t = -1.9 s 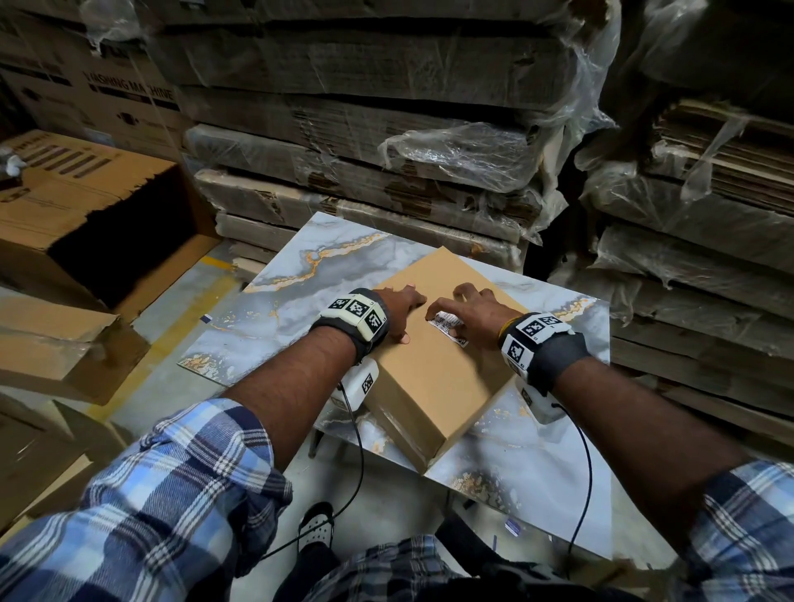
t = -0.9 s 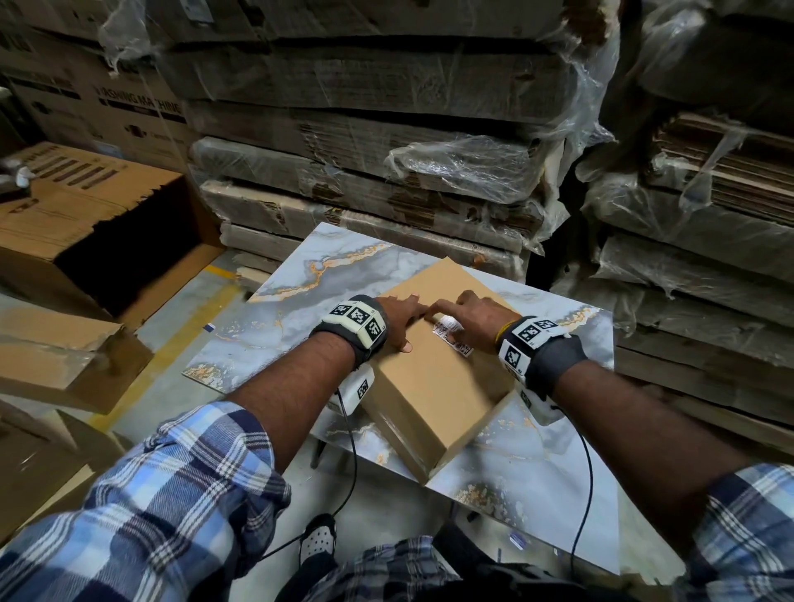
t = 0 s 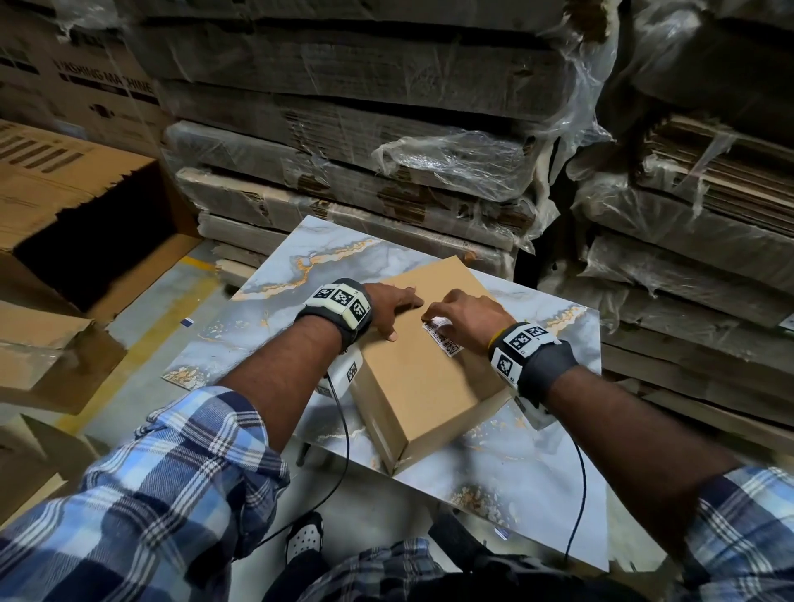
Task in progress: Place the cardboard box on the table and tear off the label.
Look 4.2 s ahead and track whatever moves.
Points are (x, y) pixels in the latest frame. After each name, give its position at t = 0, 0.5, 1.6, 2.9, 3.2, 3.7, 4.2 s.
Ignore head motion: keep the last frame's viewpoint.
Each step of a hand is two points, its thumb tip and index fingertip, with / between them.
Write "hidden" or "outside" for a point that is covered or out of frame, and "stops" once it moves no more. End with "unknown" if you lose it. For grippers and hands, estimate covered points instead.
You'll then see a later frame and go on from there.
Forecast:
left hand: (390, 337)/(419, 298) (435, 331)/(416, 314) (414, 312)/(405, 306) (426, 318)/(414, 315) (423, 314)/(414, 316) (421, 315)/(415, 321) (419, 313)/(416, 323)
right hand: (440, 328)/(427, 313) (451, 331)/(442, 308) (447, 332)/(434, 305) (435, 312)/(426, 302) (433, 308)/(426, 297) (447, 317)/(434, 306) (452, 306)/(441, 300)

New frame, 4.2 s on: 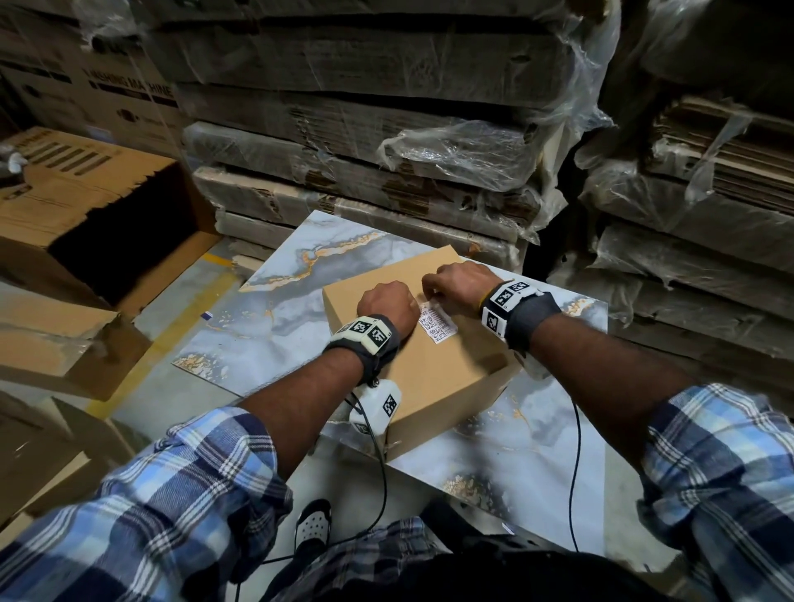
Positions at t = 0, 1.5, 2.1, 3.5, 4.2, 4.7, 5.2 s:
plain brown cardboard box: (422, 351) (422, 351) (419, 352) (411, 337) (417, 341) stops
white barcode label: (435, 321) (436, 311) (408, 282) (412, 273) stops
left hand: (408, 301)/(405, 311) (425, 309)/(416, 308) (394, 286)/(391, 277) (386, 321)/(398, 270) (385, 319)/(394, 267) (387, 321)/(392, 267) (390, 322)/(400, 265)
right hand: (441, 294)/(431, 288) (441, 304)/(444, 296) (425, 361)/(434, 308) (367, 366)/(414, 330) (399, 364)/(430, 324) (408, 364)/(430, 323) (397, 346)/(418, 305)

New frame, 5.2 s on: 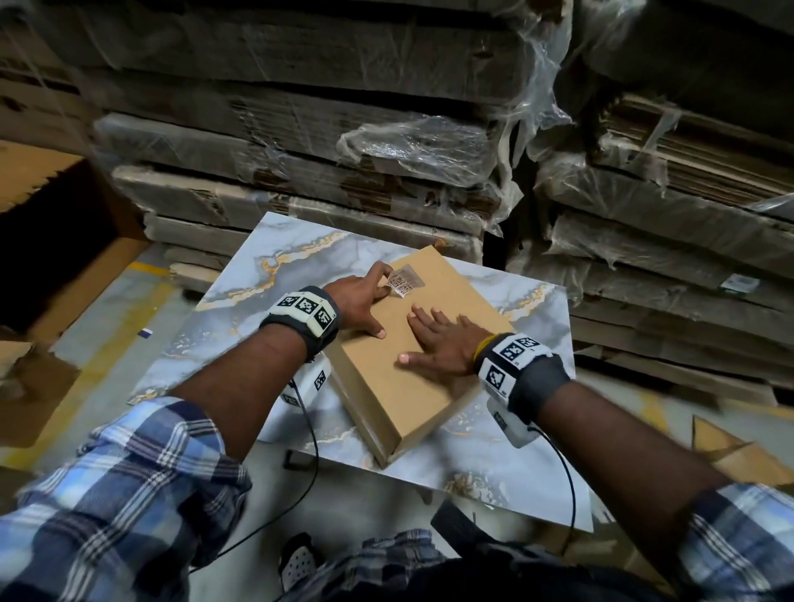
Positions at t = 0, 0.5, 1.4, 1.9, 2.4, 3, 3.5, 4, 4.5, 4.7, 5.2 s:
right hand: (399, 362)/(410, 315) (395, 387)/(405, 329) (402, 394)/(407, 338) (410, 388)/(413, 336) (407, 367)/(412, 322) (392, 373)/(405, 321) (397, 397)/(404, 339) (405, 388)/(408, 336) (408, 361)/(419, 316) (385, 384)/(400, 329) (402, 406)/(402, 347)

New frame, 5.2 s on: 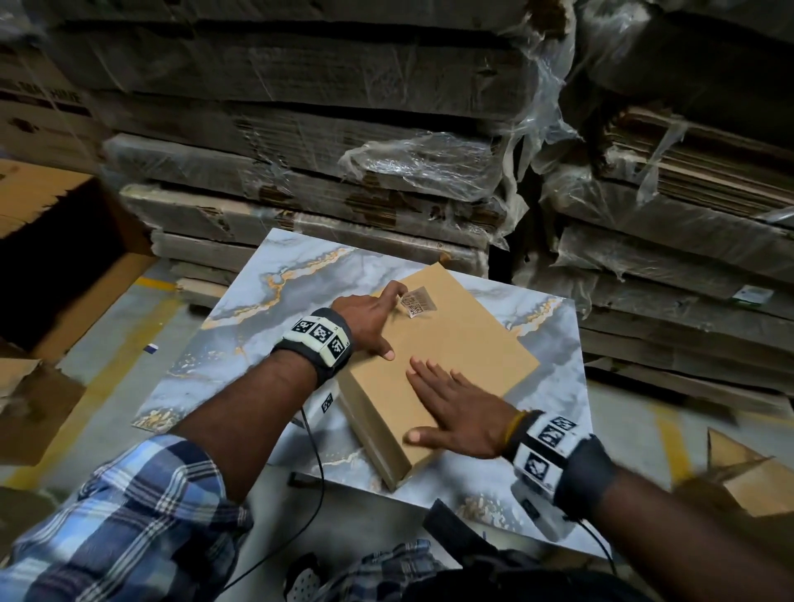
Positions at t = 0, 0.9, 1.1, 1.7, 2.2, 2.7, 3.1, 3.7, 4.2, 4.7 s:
plain brown cardboard box: (428, 371) (426, 372) (422, 372) (410, 368) (389, 366) (247, 445) outside outside outside outside
white barcode label: (417, 302) (414, 300) (411, 299) (414, 329) (393, 379) (176, 503) outside outside outside outside
left hand: (393, 355)/(400, 291) (393, 354)/(395, 290) (392, 355)/(393, 291) (405, 328)/(394, 335) (380, 381)/(374, 392) (155, 525)/(149, 526) outside outside outside outside
right hand: (411, 432)/(410, 368) (433, 409)/(424, 356) (452, 351)/(469, 318) (450, 361)/(453, 323) (421, 373)/(430, 333) (232, 503)/(245, 430) outside outside outside outside

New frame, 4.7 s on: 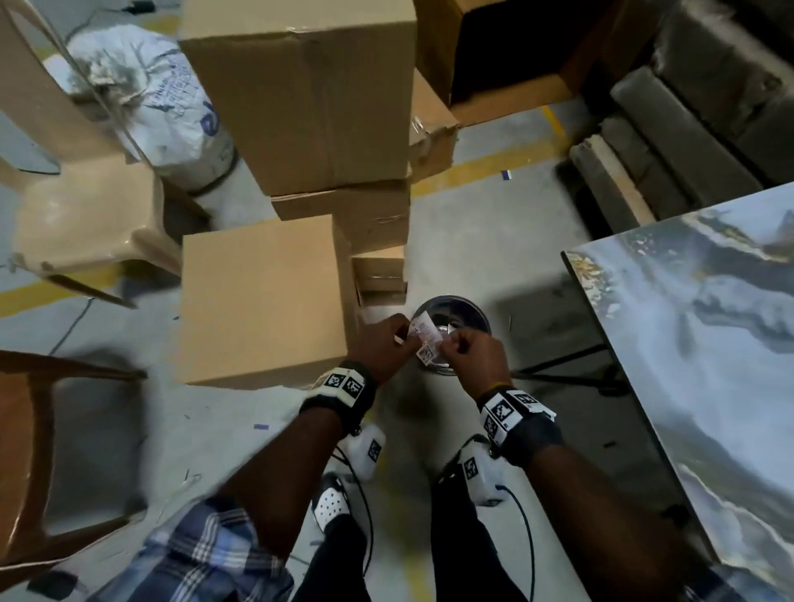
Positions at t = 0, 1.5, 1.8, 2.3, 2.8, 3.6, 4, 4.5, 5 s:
white barcode label: (426, 336) (446, 341) (448, 341) (447, 343) (446, 340) (446, 333) (446, 333) hidden hidden
left hand: (424, 338)/(414, 340) (437, 359)/(436, 353) (437, 360)/(436, 352) (434, 360)/(436, 352) (434, 359)/(436, 351) (435, 358)/(438, 351) (448, 346)/(452, 341) (499, 383)/(500, 389) outside
right hand: (445, 345)/(446, 355) (449, 357)/(451, 354) (448, 349)/(450, 353) (443, 345)/(450, 352) (453, 344)/(451, 347) (455, 348)/(451, 348) (466, 346)/(463, 351) (512, 402)/(509, 404) outside

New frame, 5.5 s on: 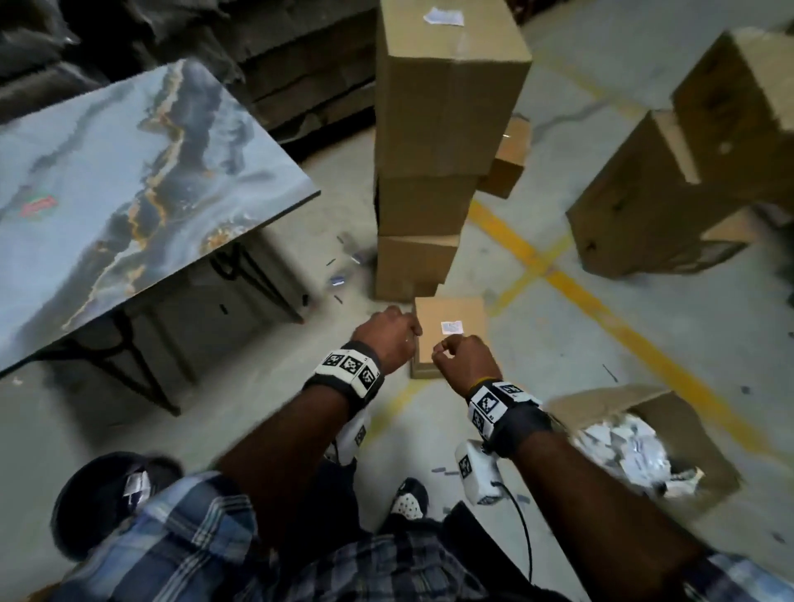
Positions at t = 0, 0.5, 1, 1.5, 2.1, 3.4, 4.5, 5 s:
brown cardboard box with barcode sticker: (450, 333) (450, 333) (450, 333) (442, 325) (396, 306) outside outside outside
left hand: (415, 339)/(422, 330) (453, 308)/(451, 299) (439, 325)/(433, 308) (433, 326)/(425, 311) (370, 309)/(349, 284) outside outside outside
right hand: (437, 354)/(436, 354) (463, 315)/(468, 315) (456, 326)/(466, 316) (455, 329)/(470, 322) (409, 321)/(424, 288) outside outside outside

